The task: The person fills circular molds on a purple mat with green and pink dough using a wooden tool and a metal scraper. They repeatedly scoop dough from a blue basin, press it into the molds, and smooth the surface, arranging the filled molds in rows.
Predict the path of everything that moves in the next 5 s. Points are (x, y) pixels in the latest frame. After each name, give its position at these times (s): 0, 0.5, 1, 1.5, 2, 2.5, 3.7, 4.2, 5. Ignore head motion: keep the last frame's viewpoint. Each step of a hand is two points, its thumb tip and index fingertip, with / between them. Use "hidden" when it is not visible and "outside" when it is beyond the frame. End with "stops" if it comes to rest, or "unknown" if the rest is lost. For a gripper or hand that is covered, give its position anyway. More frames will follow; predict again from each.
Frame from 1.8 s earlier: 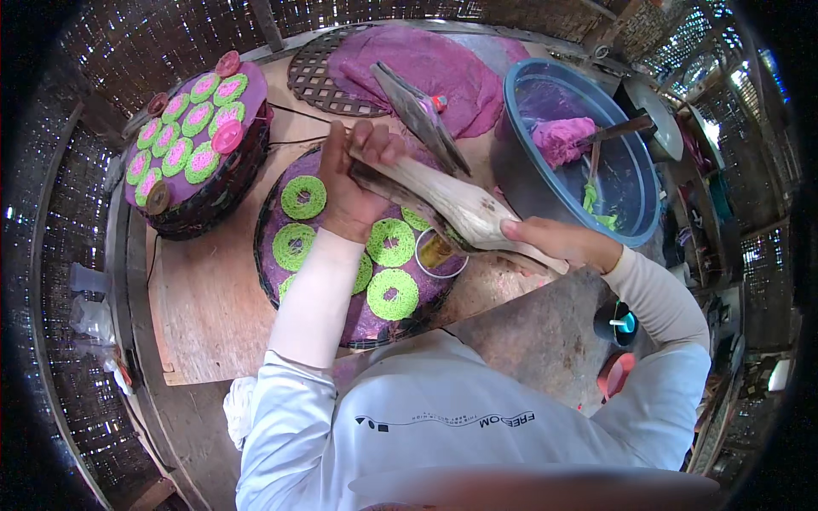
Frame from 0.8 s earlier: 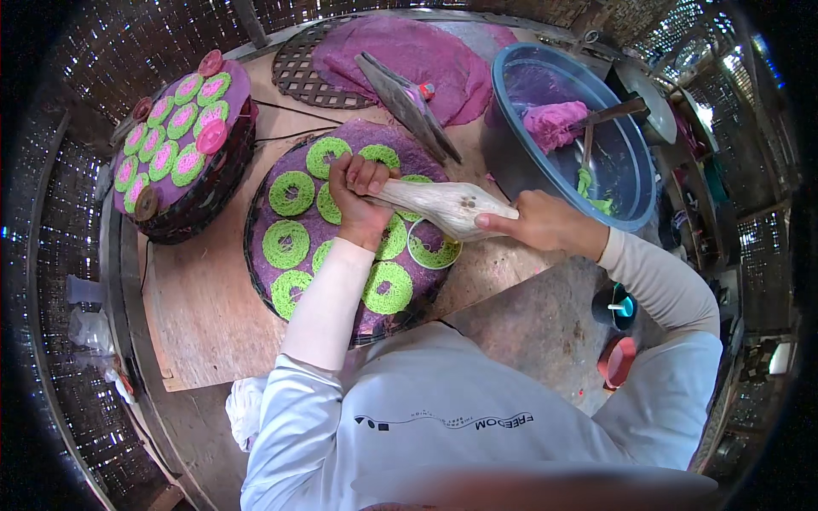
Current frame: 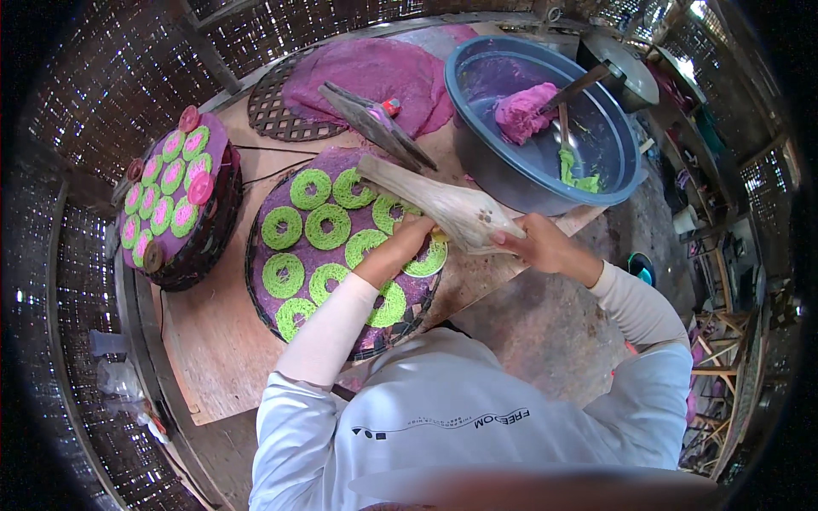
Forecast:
light wooden press plunger: (470, 217) (483, 194) (412, 280) (411, 278) (654, 88) (582, 72) (426, 71) (431, 50) (400, 49)
light wooden press base with brass barrel: (445, 233) (448, 204) (331, 252) (346, 278) (537, 197) (563, 110) (456, 127) (408, 94) (392, 75)
wooden spatula with green-coated tip: (565, 134) (565, 134) (565, 134) (565, 134) (565, 134) (560, 134) (573, 154) (439, 58) (505, 155)
left hand: (438, 213)/(443, 212) (425, 244)/(431, 217) (456, 272)/(460, 232) (390, 322)/(390, 294) (563, 227)/(556, 172) (575, 85)/(547, 58) (467, 113)/(463, 87) (445, 84)/(414, 55) (364, 73)/(363, 55)
right hand: (493, 236)/(513, 254) (508, 221)/(514, 238) (457, 234)/(485, 168) (411, 318)/(400, 242) (711, 71)/(712, 81) (560, 148)/(552, 148) (569, 163)/(554, 131) (498, 153)/(501, 97) (558, 187)/(545, 157)

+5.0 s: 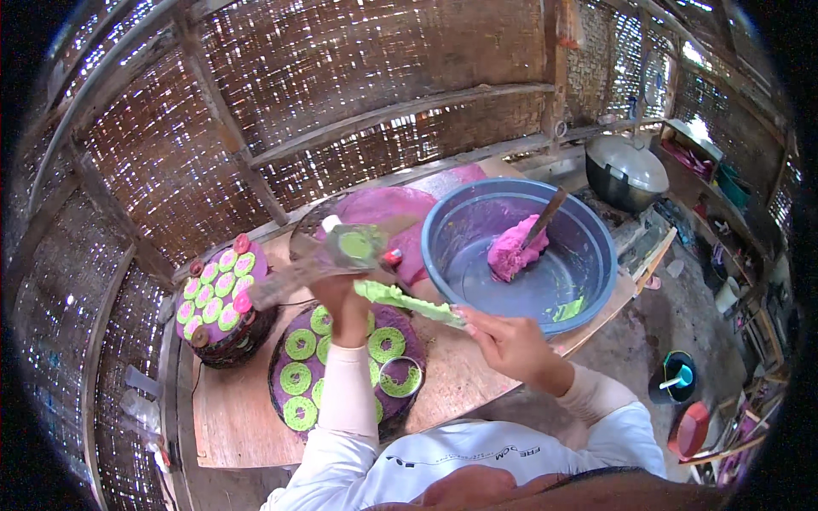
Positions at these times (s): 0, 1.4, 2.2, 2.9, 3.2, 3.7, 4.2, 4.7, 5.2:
light wooden press plunger: (351, 231) (434, 320) (334, 384) (334, 258) (341, 262) (402, 338) (309, 394) (292, 418) (304, 423)
light wooden press base with brass barrel: (348, 252) (334, 364) (324, 410) (321, 274) (325, 276) (376, 347) (293, 416) (296, 446) (306, 447)
round woven tray with purple mat: (345, 367) (345, 367) (345, 367) (352, 376) (349, 379) (344, 393) (326, 393) stops
wooden spatula with green-coated tip: (428, 308) (577, 284) stops
left hand: (325, 254)/(329, 237) (353, 362)/(337, 347) (339, 420)/(322, 393) (346, 456)/(316, 456) (307, 450)/(303, 452) (254, 387)/(254, 386) (172, 383)/(184, 346) (209, 425)/(215, 418) (227, 428)/(235, 433)
right hand: (474, 328)/(463, 304) (436, 321)/(424, 302) (365, 435)/(350, 417) (351, 288)/(354, 297) (358, 301)/(352, 300) (402, 392)/(399, 379) (346, 437)/(338, 424) (329, 413)/(366, 429) (329, 421)/(373, 421)

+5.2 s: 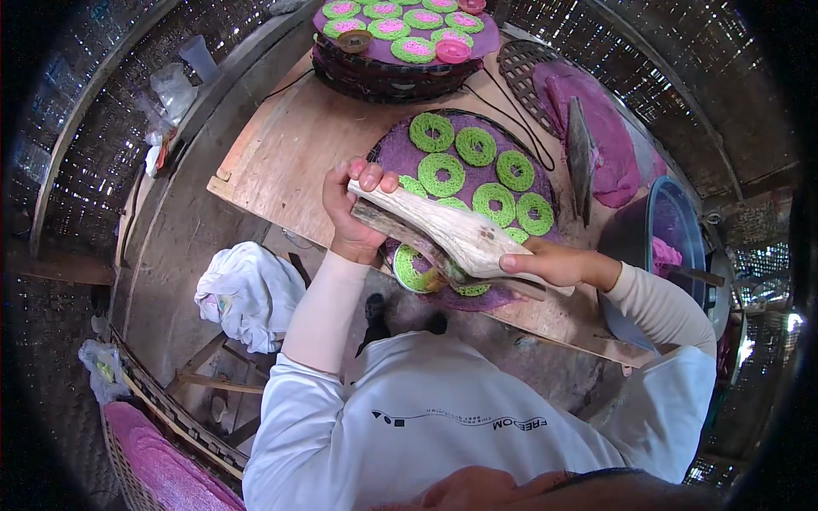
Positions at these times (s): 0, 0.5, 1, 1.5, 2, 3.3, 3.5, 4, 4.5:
light wooden press plunger: (469, 238) (447, 225) (473, 222) (367, 187) (365, 175) (298, 109) (264, 111) (286, 115) (297, 110)
light wooden press base with brass barrel: (441, 264) (420, 248) (425, 243) (332, 237) (367, 232) (306, 151) (269, 144) (289, 141) (297, 138)
dark wooden press plunger: (576, 160) (576, 160) (576, 160) (576, 160) (576, 160) (576, 160) (576, 160) (574, 143) (545, 147)
dark wooden press base with barrel: (592, 157) (592, 157) (592, 157) (592, 157) (592, 157) (592, 157) (592, 157) (590, 158) (548, 172)
white ring mold: (418, 268) (418, 268) (418, 268) (418, 268) (418, 263) (504, 220) (573, 251) (578, 264) (578, 264)
left hand: (339, 162)/(350, 179) (308, 144)/(322, 167) (361, 248)/(389, 162) (416, 233)/(411, 191) (413, 223)/(398, 184) (334, 155)/(328, 137) (287, 148)/(286, 147) (304, 149)/(296, 156) (469, 210)/(449, 125)
right hand: (502, 260)/(509, 286) (475, 260)/(499, 268) (508, 263)/(504, 270) (443, 241)/(439, 214) (422, 264)/(415, 241) (497, 260)/(529, 196) (561, 255)/(594, 241) (566, 178)/(593, 170) (558, 215)/(551, 179)

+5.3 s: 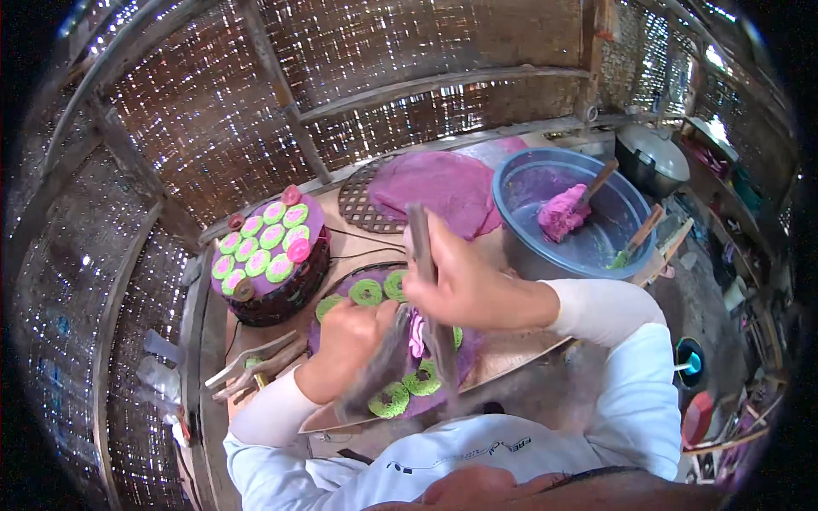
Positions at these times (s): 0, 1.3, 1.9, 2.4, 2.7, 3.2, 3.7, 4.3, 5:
dark wooden press plunger: (431, 300) (523, 181) (527, 174) (520, 181) (515, 180) (547, 167) (556, 170) (559, 159) (556, 156)
dark wooden press base with barrel: (396, 339) (505, 212) (517, 206) (513, 209) (507, 205) (544, 192) (564, 190) (578, 184) (558, 173)
dark flat spatula with pink-coated tip: (597, 183) (603, 212) (596, 229) (606, 233) (613, 237) (634, 203) (632, 213) (655, 207) (616, 197)
left hand: (398, 337)/(391, 322) (517, 219)/(515, 204) (518, 211)/(521, 197) (516, 214)/(516, 201) (509, 207)/(511, 197) (550, 189)/(541, 178) (571, 199)/(564, 185) (577, 193)/(572, 178) (521, 160)/(540, 150)
right hand: (409, 274)/(410, 254) (577, 218)/(577, 218) (565, 230)/(566, 229) (571, 237)/(573, 239) (603, 238)/(605, 240) (647, 207)/(636, 209) (625, 222)/(622, 209) (636, 202)/(635, 198) (626, 212)/(625, 202)

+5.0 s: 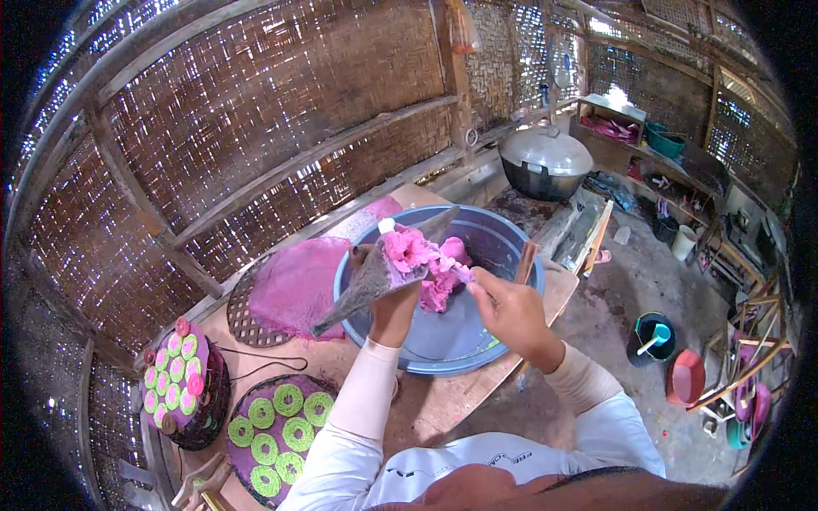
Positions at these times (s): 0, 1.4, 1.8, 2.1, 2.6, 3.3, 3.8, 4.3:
dark wooden press plunger: (389, 239) (289, 429) (306, 391) (228, 437) (241, 458) (268, 484) (269, 485) (295, 462)
dark wooden press base with barrel: (394, 259) (187, 406) (239, 433) (252, 476) (259, 485) (282, 505) (280, 505) (306, 482)
left hand: (353, 257)/(370, 239) (205, 416)/(195, 397) (250, 427)/(236, 418) (280, 477)/(260, 459) (285, 489)/(268, 463) (212, 493)/(222, 492) (214, 497)/(226, 500) (229, 465)/(242, 471)
right hand: (475, 290)/(474, 277) (297, 374)/(271, 401) (299, 386)/(288, 396) (250, 467)/(220, 412) (268, 474)/(282, 477) (290, 476)/(328, 485) (286, 478)/(323, 475) (314, 449)/(355, 462)

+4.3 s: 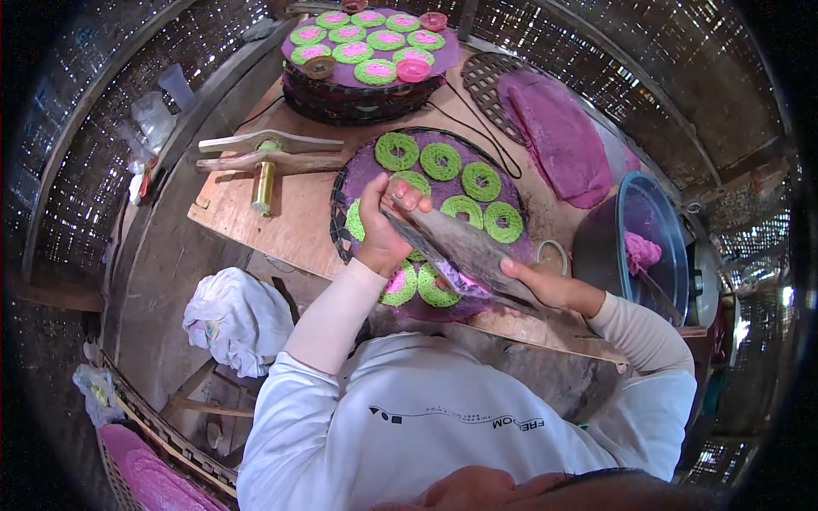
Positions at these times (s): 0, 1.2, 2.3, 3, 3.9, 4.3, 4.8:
dark wooden press plunger: (470, 249) (431, 198) (398, 147) (417, 145) (399, 112) (420, 97) (477, 197)
dark wooden press base with barrel: (452, 276) (421, 225) (382, 174) (410, 168) (391, 130) (407, 116) (395, 171)
left hand: (377, 173)/(393, 196) (340, 137)/(353, 159) (291, 80)/(309, 106) (341, 83)/(350, 104) (327, 58)/(336, 75) (303, 42)/(357, 37) (453, 195)/(466, 165)
right hand: (503, 259)/(498, 300) (468, 207)/(483, 235) (439, 154)/(441, 200) (451, 153)/(468, 188) (430, 123)/(451, 157) (457, 114)/(464, 148) (546, 112)/(546, 96)

